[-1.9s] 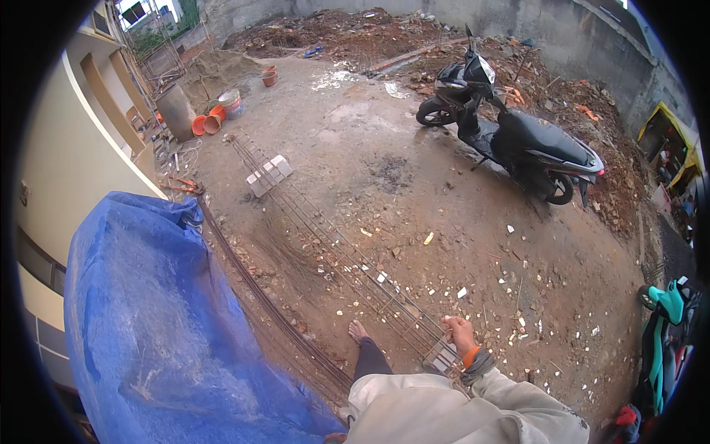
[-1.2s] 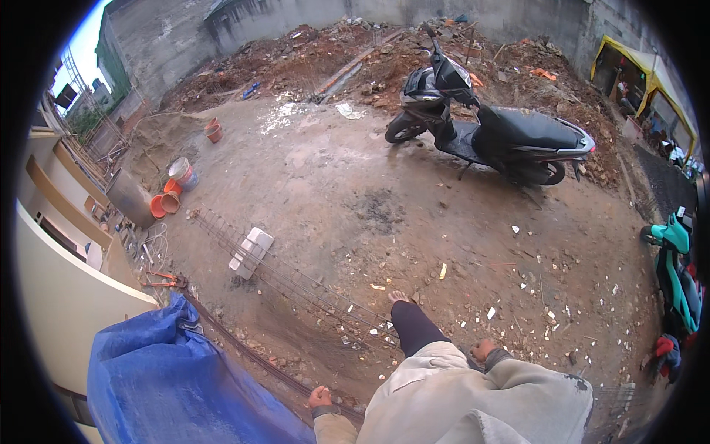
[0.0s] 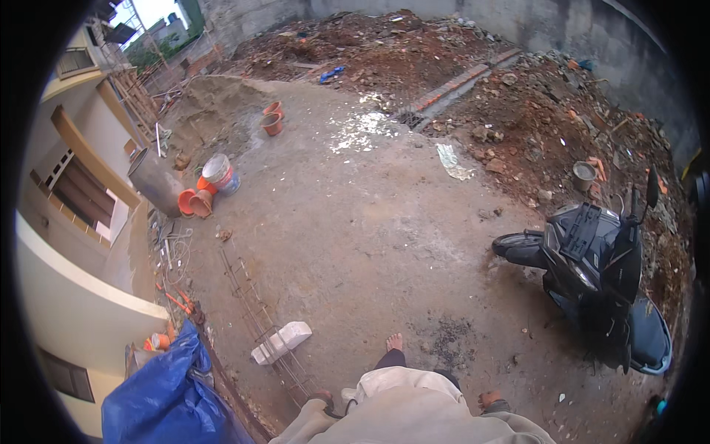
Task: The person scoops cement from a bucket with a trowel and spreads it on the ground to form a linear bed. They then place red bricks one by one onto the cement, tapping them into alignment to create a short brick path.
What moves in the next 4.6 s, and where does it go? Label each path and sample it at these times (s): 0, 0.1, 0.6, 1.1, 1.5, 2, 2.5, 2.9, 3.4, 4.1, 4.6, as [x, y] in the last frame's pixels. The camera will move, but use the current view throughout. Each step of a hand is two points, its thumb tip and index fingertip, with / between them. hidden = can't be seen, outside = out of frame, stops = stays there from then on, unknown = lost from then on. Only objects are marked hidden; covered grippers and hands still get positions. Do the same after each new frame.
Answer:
left hand: [326, 398]/[325, 398] [324, 343]/[323, 343] [400, 227]/[401, 224] [414, 208]/[412, 208] [473, 131]/[473, 132] [523, 155]/[522, 156] [559, 151]/[559, 154] [591, 158]/[591, 159] [592, 176]/[591, 178] [606, 180]/[604, 181] [611, 181]/[610, 182]
right hand: [480, 395]/[478, 398] [487, 380]/[485, 382] [496, 316]/[495, 323] [527, 217]/[525, 221] [540, 208]/[538, 209] [599, 202]/[597, 204] [597, 213]/[595, 215] [616, 215]/[613, 216] [639, 248]/[637, 251] [658, 223]/[658, 225] [647, 233]/[646, 236]

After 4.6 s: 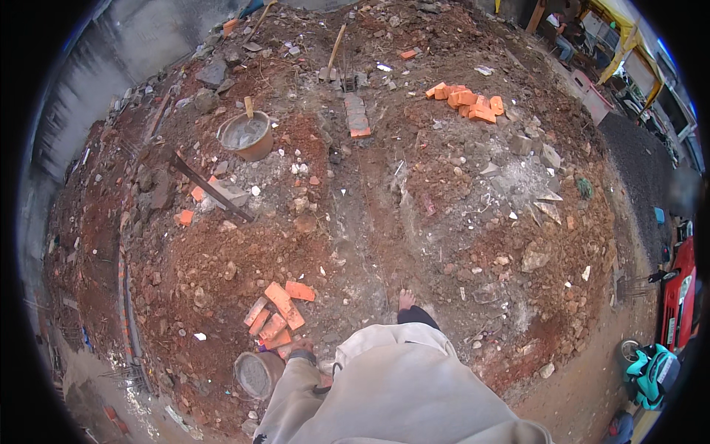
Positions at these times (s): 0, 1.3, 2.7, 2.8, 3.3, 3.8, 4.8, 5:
red brick with dried mortar patches: [408, 54] [408, 54] [408, 54] [403, 58] [408, 60] [404, 49] [477, 104] [461, 102]
left hand: [316, 347]/[316, 345] [344, 233]/[345, 235] [322, 99]/[322, 101] [324, 99]/[324, 101] [329, 104]/[329, 105] [316, 122]/[315, 126] [297, 167]/[297, 167] [297, 174]/[297, 174]
right hand: [461, 380]/[461, 378] [459, 171]/[460, 174] [404, 75]/[414, 76] [403, 75]/[416, 75] [414, 73]/[419, 79] [412, 77]/[411, 84] [479, 123]/[493, 127] [479, 113]/[485, 122]

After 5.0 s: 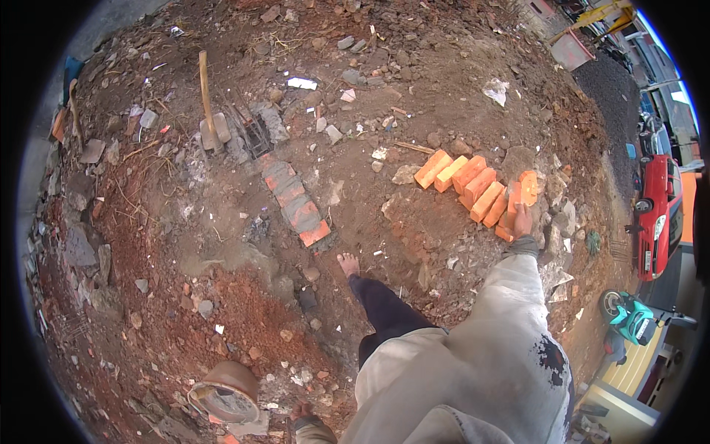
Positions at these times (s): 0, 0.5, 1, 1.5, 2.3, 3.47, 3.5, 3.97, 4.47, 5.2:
red brick with dried mortar patches: [515, 203] [513, 263] [358, 408] [383, 434] [378, 426] [341, 440] [340, 437] [348, 439] outside [384, 434]
trowel with wooden handle: [219, 397] [219, 397] [219, 397] [219, 397] [219, 408] outside outside outside outside [390, 358]
left hand: [312, 397]/[313, 396] [362, 417]/[363, 415] [343, 398]/[340, 371] [387, 433]/[377, 420] [377, 423]/[372, 411] [342, 438]/[331, 432] [339, 436]/[329, 430] [347, 438]/[337, 433] outside/[337, 443] [383, 419]/[384, 419]
right hand: [532, 204]/[534, 203] [525, 260]/[500, 249] [377, 367]/[368, 384] [219, 376]/[209, 382] [216, 388]/[210, 378] [346, 443]/[332, 433] [343, 439]/[329, 429] outside/[337, 437] outside [409, 350]/[409, 335]

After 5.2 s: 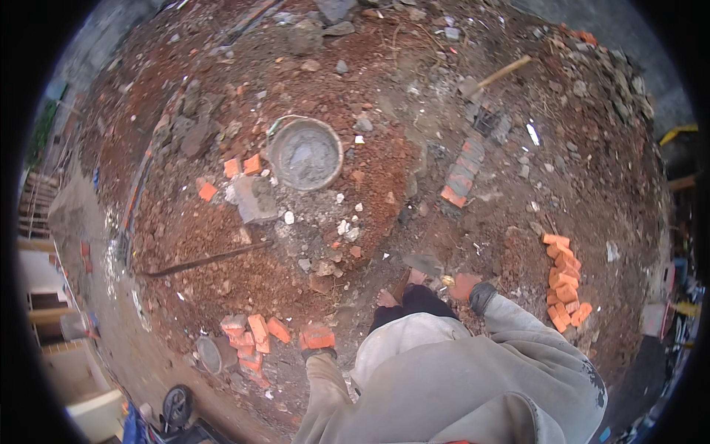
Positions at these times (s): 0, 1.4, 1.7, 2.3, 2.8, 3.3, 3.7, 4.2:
red brick with dried mortar patches: [317, 336] [280, 206] [282, 195] [281, 196] [283, 211] [296, 197] stops
trowel with wooden handle: [430, 280] [316, 155] [320, 165] [302, 166] [306, 158] [305, 130] [320, 133] [327, 141]
left hand: [322, 329]/[322, 331] [265, 200]/[278, 193] [268, 187]/[283, 182] [264, 190]/[279, 183] [265, 204]/[276, 196] [279, 192]/[292, 186] stops
right hand: [448, 290]/[455, 284] [340, 169]/[337, 156] [324, 187]/[324, 179] [308, 180]/[307, 178] [318, 176]/[317, 159] [316, 128]/[316, 128] [340, 142]/[332, 130] [349, 161]/[355, 146]

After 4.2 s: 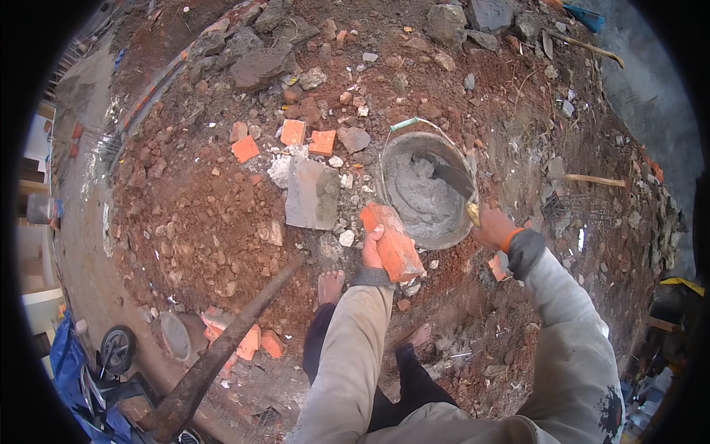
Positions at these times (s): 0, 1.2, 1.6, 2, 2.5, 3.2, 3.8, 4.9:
red brick with dried mortar patches: [393, 242] [388, 240] [388, 238] [394, 232] [380, 231] [390, 230] [384, 228] [383, 233]
trowel with wooden handle: [459, 189] [441, 212] [445, 222] [434, 217] [440, 207] [445, 217] [437, 210] [431, 195]
left hand: [378, 228]/[391, 221] [370, 225]/[388, 219] [375, 220]/[389, 214] [380, 215]/[395, 210] [367, 213]/[382, 205] [376, 215]/[391, 211] [373, 211]/[387, 207] [364, 215]/[381, 211]
right hand: [476, 230]/[484, 211] [482, 255]/[471, 231] [469, 246]/[468, 238] [438, 244]/[440, 245] [478, 205]/[453, 207] [466, 243]/[469, 245] [466, 214]/[448, 217] [471, 221]/[462, 206]

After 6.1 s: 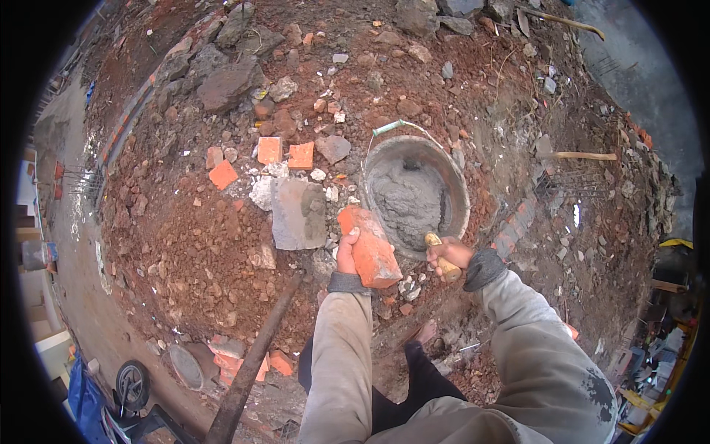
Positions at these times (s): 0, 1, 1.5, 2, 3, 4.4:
red brick with dried mortar patches: [369, 246] [368, 244] [377, 238] [370, 240] [372, 246] [366, 283]
trowel with wooden handle: [425, 228] [434, 192] [440, 197] [425, 219] [431, 233] [487, 286]
left hand: [353, 229]/[367, 221] [354, 225]/[369, 218] [362, 221]/[373, 213] [353, 225]/[369, 216] [357, 232]/[369, 220] [349, 273]/[352, 252]
right hand: [428, 252]/[429, 256] [461, 226]/[459, 228] [470, 221]/[471, 204] [447, 236]/[431, 242] [448, 254]/[446, 241] [497, 328]/[498, 303]

